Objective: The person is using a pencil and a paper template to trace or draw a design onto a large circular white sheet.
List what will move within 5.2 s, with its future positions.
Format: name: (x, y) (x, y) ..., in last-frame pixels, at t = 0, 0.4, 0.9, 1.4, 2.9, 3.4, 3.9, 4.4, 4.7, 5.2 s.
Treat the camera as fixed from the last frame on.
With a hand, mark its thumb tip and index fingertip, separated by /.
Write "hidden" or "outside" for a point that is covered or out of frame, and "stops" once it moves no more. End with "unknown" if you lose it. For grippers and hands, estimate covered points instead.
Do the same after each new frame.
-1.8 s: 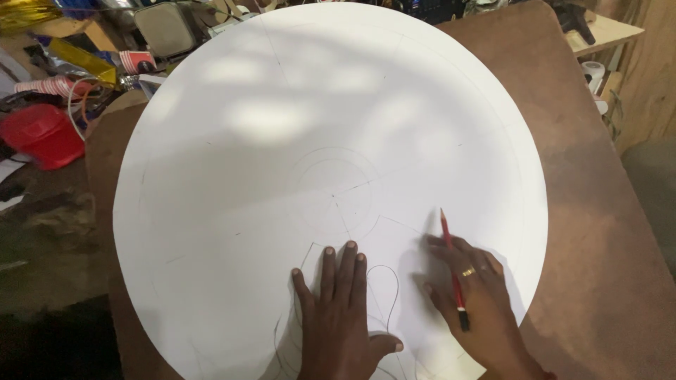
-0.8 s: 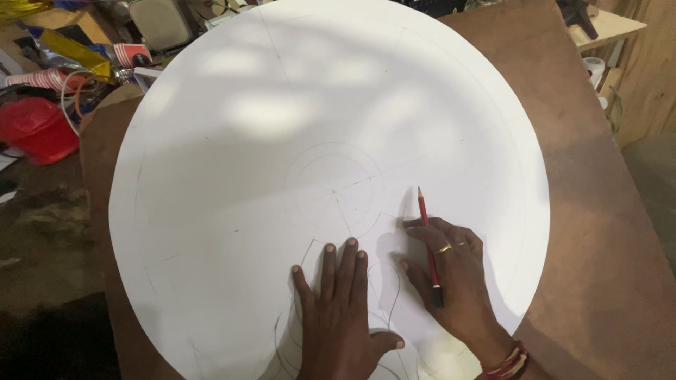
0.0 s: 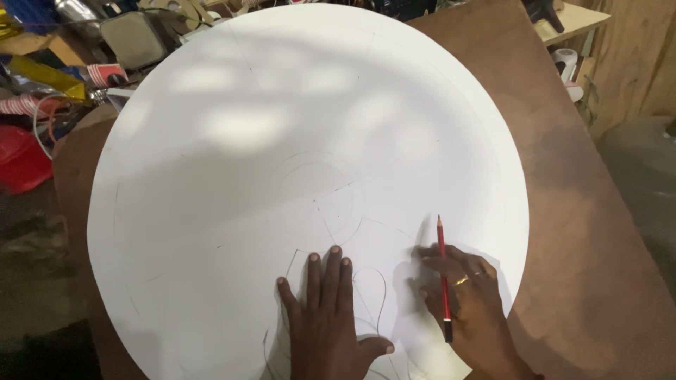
red pencil: (444, 279) (444, 279) (442, 280) (494, 285) (455, 326) (446, 321) (444, 322) (491, 296) (478, 259) (466, 263)
left hand: (394, 350)/(342, 259) (393, 350)/(343, 259) (394, 350)/(343, 259) (392, 345)/(362, 262) stops
right hand: (425, 294)/(426, 262) (423, 294)/(426, 263) (421, 292)/(422, 263) (467, 289)/(464, 263) (427, 349)/(436, 302) (416, 349)/(431, 302) (413, 349)/(428, 300) (474, 295)/(459, 269) (463, 256)/(451, 245) (452, 260)/(444, 248)

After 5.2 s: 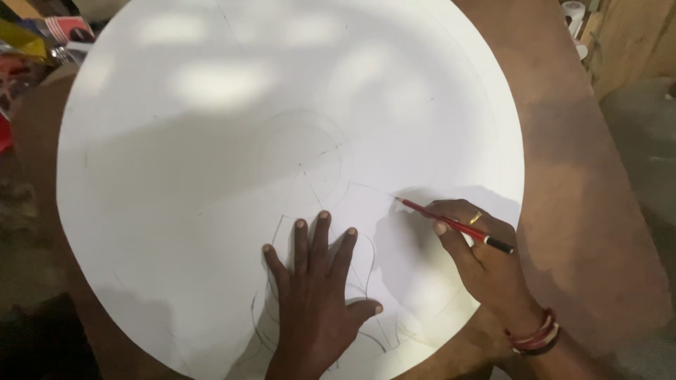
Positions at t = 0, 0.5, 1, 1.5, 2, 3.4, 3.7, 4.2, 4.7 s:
red pencil: (454, 225) (470, 299) (445, 370) outside (454, 333) (454, 198) (434, 188) (411, 178) (428, 181)
right hand: (440, 222)/(432, 210) (451, 288)/(448, 270) (429, 373)/(430, 361) (440, 373)/(441, 359) (433, 329)/(428, 323) (435, 199)/(428, 195) (417, 191)/(409, 187) (393, 181)/(386, 178) (412, 186)/(405, 181)

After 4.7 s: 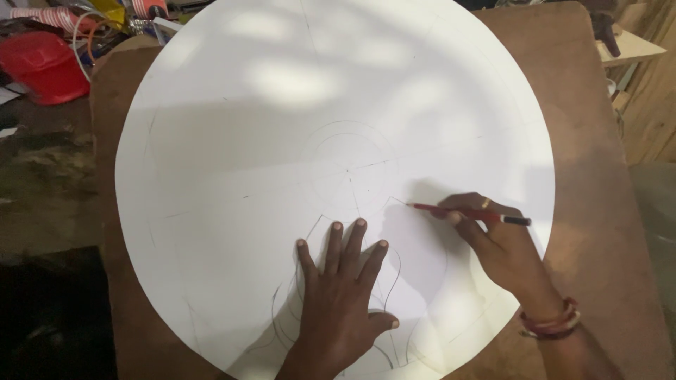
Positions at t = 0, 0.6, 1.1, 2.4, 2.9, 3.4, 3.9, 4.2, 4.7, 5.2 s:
red pencil: (468, 213) (494, 322) outside (491, 269) (482, 269) (435, 296) (457, 290) (461, 298) (534, 300) (526, 290)
curved white paper template: (414, 258) (412, 257) (412, 257) (327, 218) (307, 274) (279, 270) (142, 288) (138, 291) (82, 291) (161, 330)
large circular white sheet: (344, 171) (344, 171) (344, 171) (344, 171) (344, 171) (344, 171) (344, 171) (344, 171) (344, 171) (330, 183)
left hand: (395, 326)/(381, 242) (393, 327)/(379, 241) (393, 326)/(379, 242) (346, 234)/(331, 181) (340, 307)/(275, 253) (317, 310)/(265, 248) (180, 313)/(103, 300) (179, 323)/(125, 298) (140, 323)/(76, 307) (180, 357)/(146, 336)
right hand: (452, 215)/(444, 209) (473, 316)/(467, 302) (455, 363)/(453, 340) (461, 277)/(473, 245) (456, 277)/(465, 246) (415, 306)/(422, 270) (434, 299)/(443, 266) (435, 306)/(446, 273) (498, 302)/(525, 275) (498, 290)/(516, 267)

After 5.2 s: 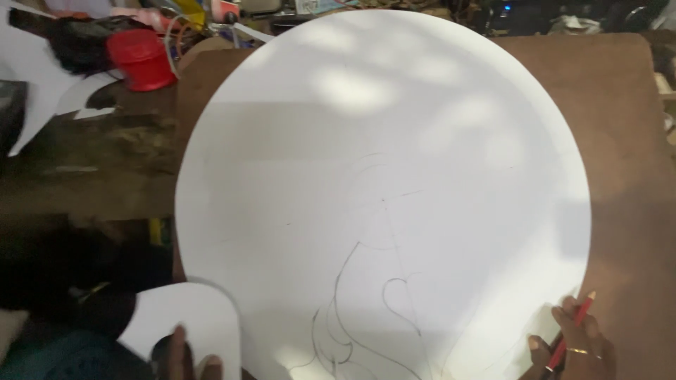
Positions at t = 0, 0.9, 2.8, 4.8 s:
red pencil: (568, 338) (575, 348) (352, 336) hidden
curved white paper template: (199, 319) (206, 251) (250, 98) (197, 152)
large circular white sheet: (382, 201) (396, 190) hidden (427, 175)
left hand: (211, 348)/(186, 322) (226, 286)/(189, 257) (271, 151)/(239, 107) (216, 192)/(184, 151)
right hand: (536, 335)/(558, 314) (541, 349)/(564, 325) unknown

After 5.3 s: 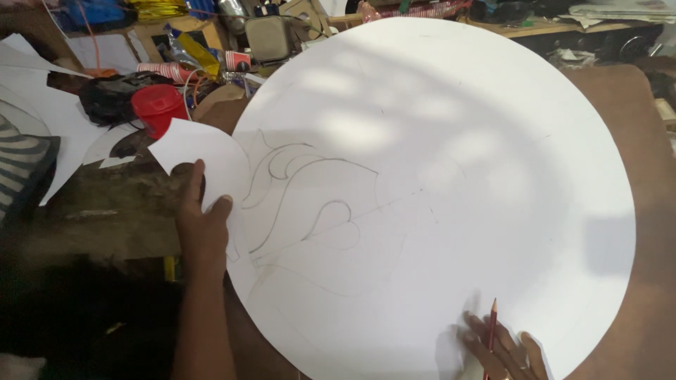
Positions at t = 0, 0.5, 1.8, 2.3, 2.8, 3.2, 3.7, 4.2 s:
red pencil: (491, 340) (485, 345) hidden hidden (476, 320) (479, 329) (480, 332) (499, 332)
curved white paper template: (214, 164) (210, 158) (273, 246) (361, 272) (441, 296) (429, 298) (429, 284) (419, 293)
left hand: (229, 201)/(203, 163) (223, 192)/(198, 157) (271, 279)/(261, 248) (354, 321)/(364, 295) (426, 332)/(430, 309) (425, 311)/(422, 289) (423, 297)/(430, 280) (353, 288)/(375, 266)
right hand: (480, 360)/(474, 330) (473, 368)/(469, 342) (478, 323)/(474, 307) unknown

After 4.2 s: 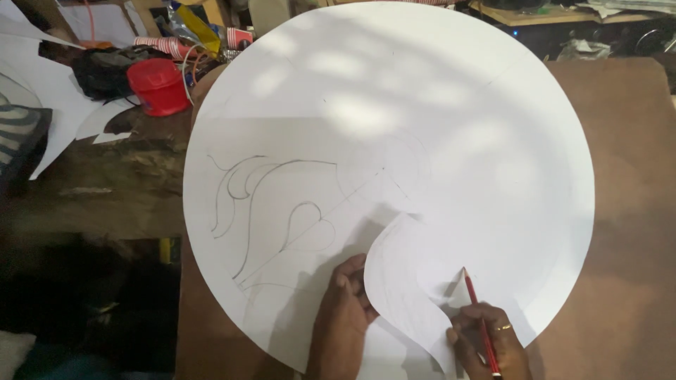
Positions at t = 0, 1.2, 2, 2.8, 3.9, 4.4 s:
red pencil: (482, 325) (607, 314) outside (501, 375) (512, 362) (519, 360)
curved white paper template: (407, 285) (382, 274) (409, 283) (404, 275) (409, 273) (412, 273)
left hand: (341, 276)/(365, 256) (348, 289)/(356, 272) (401, 319)/(385, 301) (396, 311)/(379, 294) (408, 311)/(389, 274) (408, 312)/(388, 276)
right hand: (456, 332)/(467, 314) (578, 300)/(587, 287) outside/(519, 359) outside/(495, 348) (491, 355)/(499, 340) (493, 353)/(497, 349)

